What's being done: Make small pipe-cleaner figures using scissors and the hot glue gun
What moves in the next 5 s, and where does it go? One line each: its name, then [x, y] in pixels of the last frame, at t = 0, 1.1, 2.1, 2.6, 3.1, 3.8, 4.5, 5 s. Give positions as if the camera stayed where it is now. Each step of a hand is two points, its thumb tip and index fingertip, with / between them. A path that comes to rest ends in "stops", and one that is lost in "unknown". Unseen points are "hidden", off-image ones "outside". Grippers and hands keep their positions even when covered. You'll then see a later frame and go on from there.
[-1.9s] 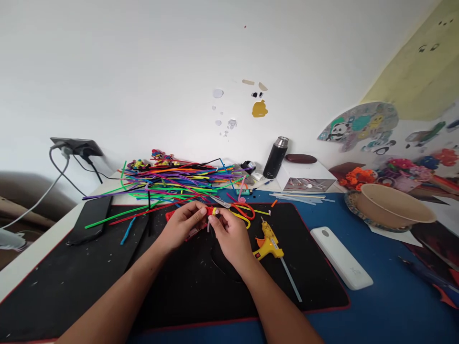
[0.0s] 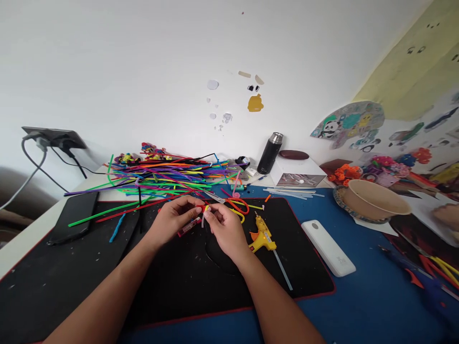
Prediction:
red pipe-cleaner coil with yellow cuff: [205, 208] [218, 217] [213, 216] hidden hidden [212, 217] stops
left hand: [204, 208]/[203, 206] [194, 199]/[197, 195] [210, 218]/[214, 217] [227, 227]/[227, 229] unknown
right hand: [205, 212]/[204, 212] [218, 215]/[220, 220] [235, 221]/[235, 224] [239, 230]/[239, 231] [239, 227]/[236, 229] [246, 209]/[244, 212] [256, 204]/[255, 206] [268, 206]/[266, 207]

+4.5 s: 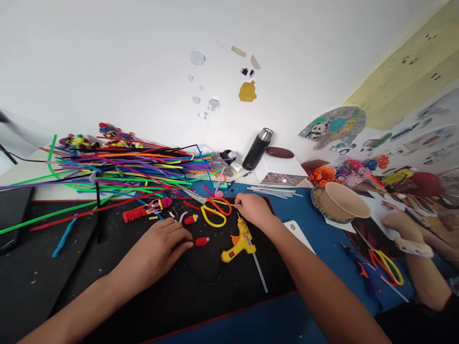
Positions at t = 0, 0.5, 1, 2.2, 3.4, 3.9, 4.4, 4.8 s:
red pipe-cleaner coil with pale tip: [202, 242] [202, 242] [202, 242] [162, 200] [154, 201] [159, 207] [153, 203] [155, 202]
yellow pipe cleaner: [226, 203] [233, 204] [239, 205] [186, 193] [187, 240] [188, 238] [190, 239] [174, 223]
left hand: [192, 241]/[192, 244] [182, 254]/[184, 257] [182, 255]/[184, 259] [167, 204]/[164, 207] [158, 204]/[157, 203] [162, 205]/[164, 201] [154, 204]/[155, 200] [156, 205]/[159, 201]
right hand: [239, 204]/[237, 206] [251, 206]/[249, 207] [261, 217]/[262, 219] [188, 223]/[194, 226] [172, 215]/[176, 226] [173, 221]/[172, 226] [173, 221]/[172, 232] [172, 222]/[171, 227]

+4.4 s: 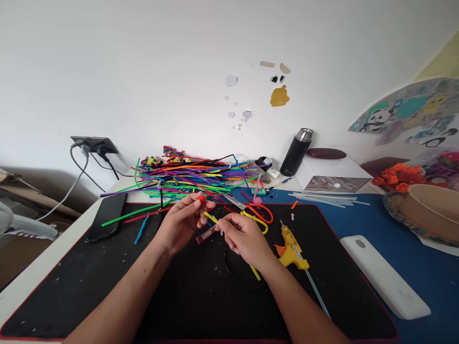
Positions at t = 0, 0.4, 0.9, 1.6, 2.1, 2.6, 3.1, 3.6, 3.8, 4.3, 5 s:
red pipe-cleaner coil with pale tip: [202, 200] [203, 199] [206, 200] [215, 209] [210, 205] [203, 202] [216, 241] [217, 246] stops
yellow pipe cleaner: [233, 240] [218, 223] [219, 221] [221, 218] [246, 264] [235, 249] [242, 241] [240, 244] [239, 244] [231, 251] [234, 262]
left hand: [202, 202]/[202, 199] [204, 203]/[205, 201] [209, 205]/[209, 204] [217, 212]/[216, 208] [210, 208]/[211, 206] [205, 204]/[206, 203] [219, 239]/[218, 244] [220, 243]/[218, 247] [220, 238]/[220, 239] [220, 218]/[219, 219] [244, 240]/[240, 241]
right hand: [217, 219]/[217, 231] [216, 220]/[216, 227] [219, 221]/[218, 227] [220, 219]/[219, 225] [216, 220]/[217, 233] [217, 220]/[218, 231] [231, 208]/[229, 219] [228, 211]/[225, 222] [226, 211]/[224, 223] [217, 218]/[220, 227] [304, 278]/[290, 284]

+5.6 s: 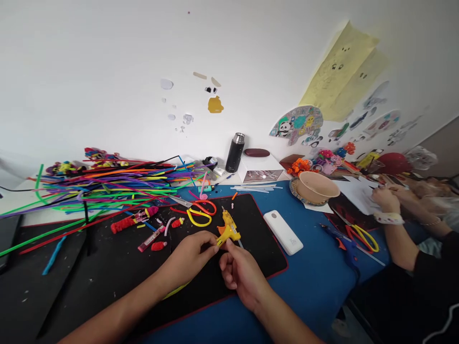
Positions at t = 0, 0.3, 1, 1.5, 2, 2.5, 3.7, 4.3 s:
yellow pipe cleaner: [179, 288] [204, 273] [146, 246] [144, 247] [149, 248] stops
yellow hot glue gun: [229, 229] [234, 223] [188, 190] [185, 205] stops
left hand: [220, 245]/[218, 254] [223, 247]/[224, 258] [152, 203]/[152, 213] [151, 204]/[148, 213] [154, 207]/[152, 214] stops
right hand: [228, 234]/[221, 251] [230, 224]/[223, 240] [185, 191]/[179, 200] [177, 206]/[174, 221] [172, 209]/[176, 230] [172, 209]/[177, 232] [172, 211]/[179, 236] [173, 211]/[180, 237]

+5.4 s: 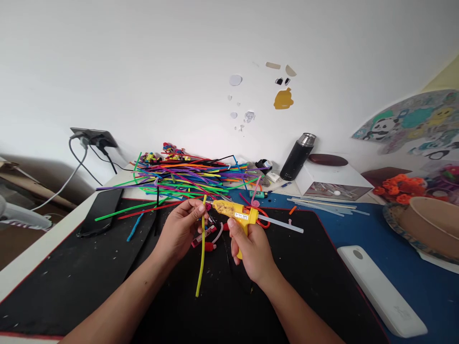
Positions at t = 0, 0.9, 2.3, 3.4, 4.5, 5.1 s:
yellow pipe cleaner: [203, 247] [203, 246] [205, 248] [219, 256] [246, 242] [238, 253]
yellow hot glue gun: [239, 215] [237, 215] [287, 230] [292, 246] stops
left hand: [209, 206]/[204, 209] [209, 206]/[203, 210] [206, 209]/[205, 207] [218, 230]/[217, 232] [215, 236]/[215, 230] [209, 247]/[210, 249]
right hand: [229, 217]/[232, 246] [227, 217]/[231, 244] [288, 225]/[270, 234] [234, 244]/[231, 257] [238, 216]/[241, 226] [227, 225]/[233, 233]

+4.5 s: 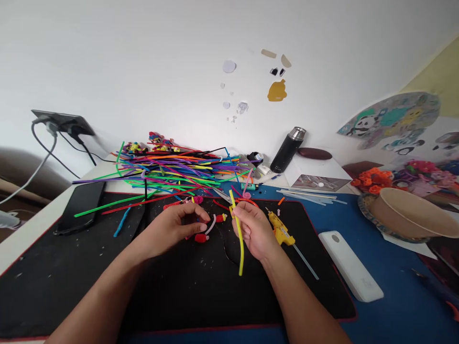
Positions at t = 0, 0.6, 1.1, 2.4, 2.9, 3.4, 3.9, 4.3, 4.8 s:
red pipe-cleaner coil with pale tip: [202, 238] [202, 237] [205, 208] [206, 206] [207, 206] [207, 206] [206, 207] [206, 207] [208, 213]
yellow pipe cleaner: [240, 233] [232, 243] [224, 246] [217, 219] [217, 218] [217, 219] [215, 219] stops
left hand: [209, 228]/[209, 222] [202, 238]/[203, 240] [209, 213]/[205, 208] [212, 212]/[212, 211] [211, 209]/[211, 212] [211, 210]/[210, 213] [209, 209]/[208, 213] [210, 210]/[209, 214] [210, 214]/[210, 217]
right hand: [232, 209]/[235, 218] [222, 217]/[227, 225] [217, 223]/[223, 231] [223, 223]/[223, 231] [224, 222]/[223, 231] [223, 223]/[222, 230] [220, 225]/[220, 231] [216, 223]/[214, 224] [215, 223]/[214, 228]

